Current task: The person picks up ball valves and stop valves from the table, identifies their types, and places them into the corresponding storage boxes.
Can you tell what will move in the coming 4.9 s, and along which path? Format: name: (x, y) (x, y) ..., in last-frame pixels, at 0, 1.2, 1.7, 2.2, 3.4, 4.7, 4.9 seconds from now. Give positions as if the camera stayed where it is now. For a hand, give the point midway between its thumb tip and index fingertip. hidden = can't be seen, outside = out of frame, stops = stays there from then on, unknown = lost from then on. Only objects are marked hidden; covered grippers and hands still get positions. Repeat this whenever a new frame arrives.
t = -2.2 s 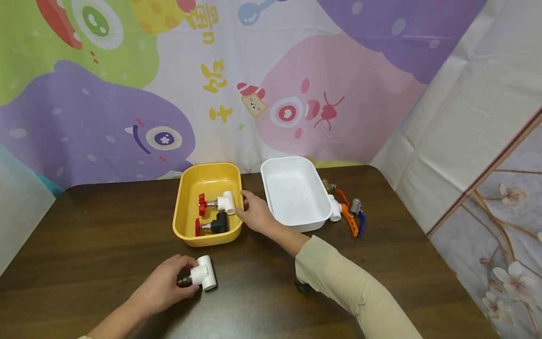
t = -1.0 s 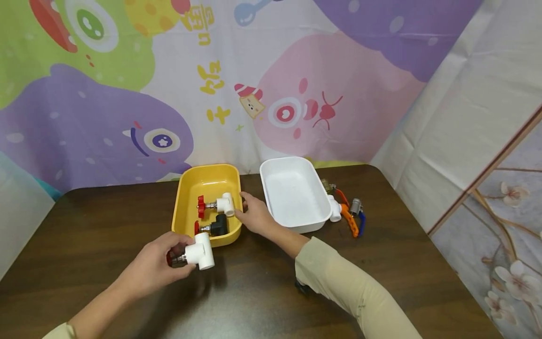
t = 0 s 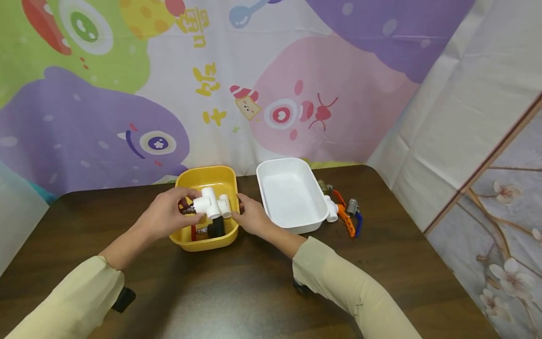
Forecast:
white stop valve with red handwheel: (202, 204) (206, 181) (206, 180) (207, 180) (207, 185) (207, 189) (206, 190)
left hand: (202, 206) (207, 182) (207, 181) (209, 182) (209, 187) (204, 187) (204, 186)

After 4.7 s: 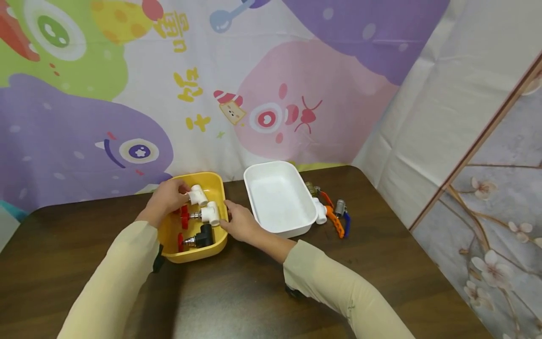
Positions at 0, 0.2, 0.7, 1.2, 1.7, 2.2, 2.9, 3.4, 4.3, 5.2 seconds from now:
left hand: (190, 194) (190, 193) (196, 191) (208, 189) (216, 189) (227, 189) (243, 193) (247, 196) (252, 200) (252, 201)
right hand: (222, 208) (222, 208) (221, 205) (228, 196) (248, 188) (278, 180) (319, 185) (332, 191) (335, 199) (333, 202)

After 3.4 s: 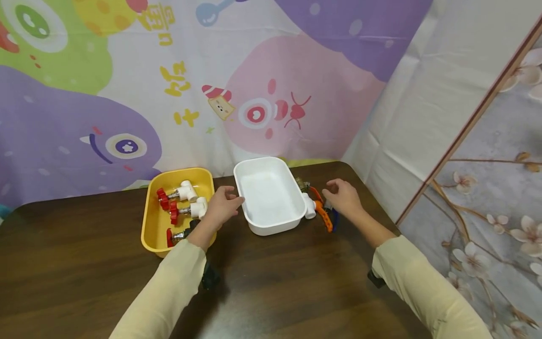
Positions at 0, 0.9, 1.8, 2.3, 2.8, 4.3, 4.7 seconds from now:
metal ball valve with blue lever: (334, 216) (331, 204) (327, 200) (326, 200) (326, 200) (312, 181) (301, 175)
right hand: (321, 187) (325, 195) (322, 198) (322, 198) (323, 199) (312, 179) (303, 174)

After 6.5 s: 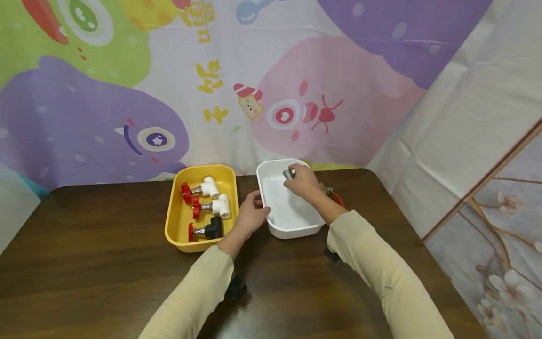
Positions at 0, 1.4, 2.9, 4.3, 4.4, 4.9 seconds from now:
metal ball valve with blue lever: (289, 176) (273, 183) (267, 188) (275, 195) stops
right hand: (285, 174) (270, 181) (263, 186) (271, 182) (272, 181) (279, 177)

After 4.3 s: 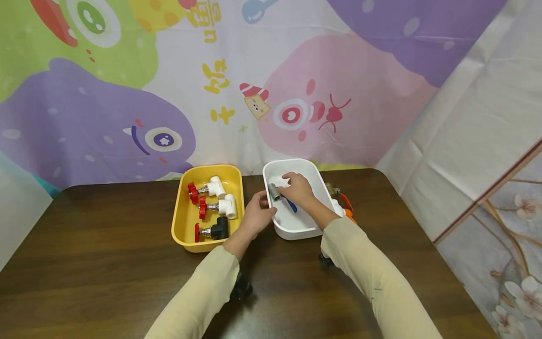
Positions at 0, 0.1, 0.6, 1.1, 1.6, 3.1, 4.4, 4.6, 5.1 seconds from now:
right hand: (277, 182) (278, 181) (285, 178) (295, 174) (306, 173) (334, 191) (329, 208) stops

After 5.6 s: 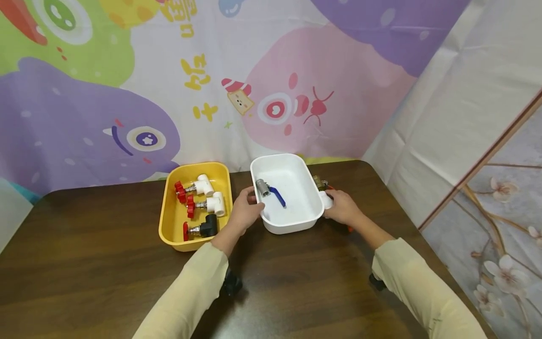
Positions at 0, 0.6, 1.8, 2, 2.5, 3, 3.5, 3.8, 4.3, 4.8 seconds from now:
white ball valve with orange lever: (329, 201) (332, 190) (317, 173) (314, 171) (302, 169) (296, 169) (290, 169) (285, 170) (282, 173) (280, 173)
right hand: (318, 199) (322, 187) (306, 174) (302, 172) (292, 171) (287, 170) (281, 170) (278, 170) (275, 172) (273, 173)

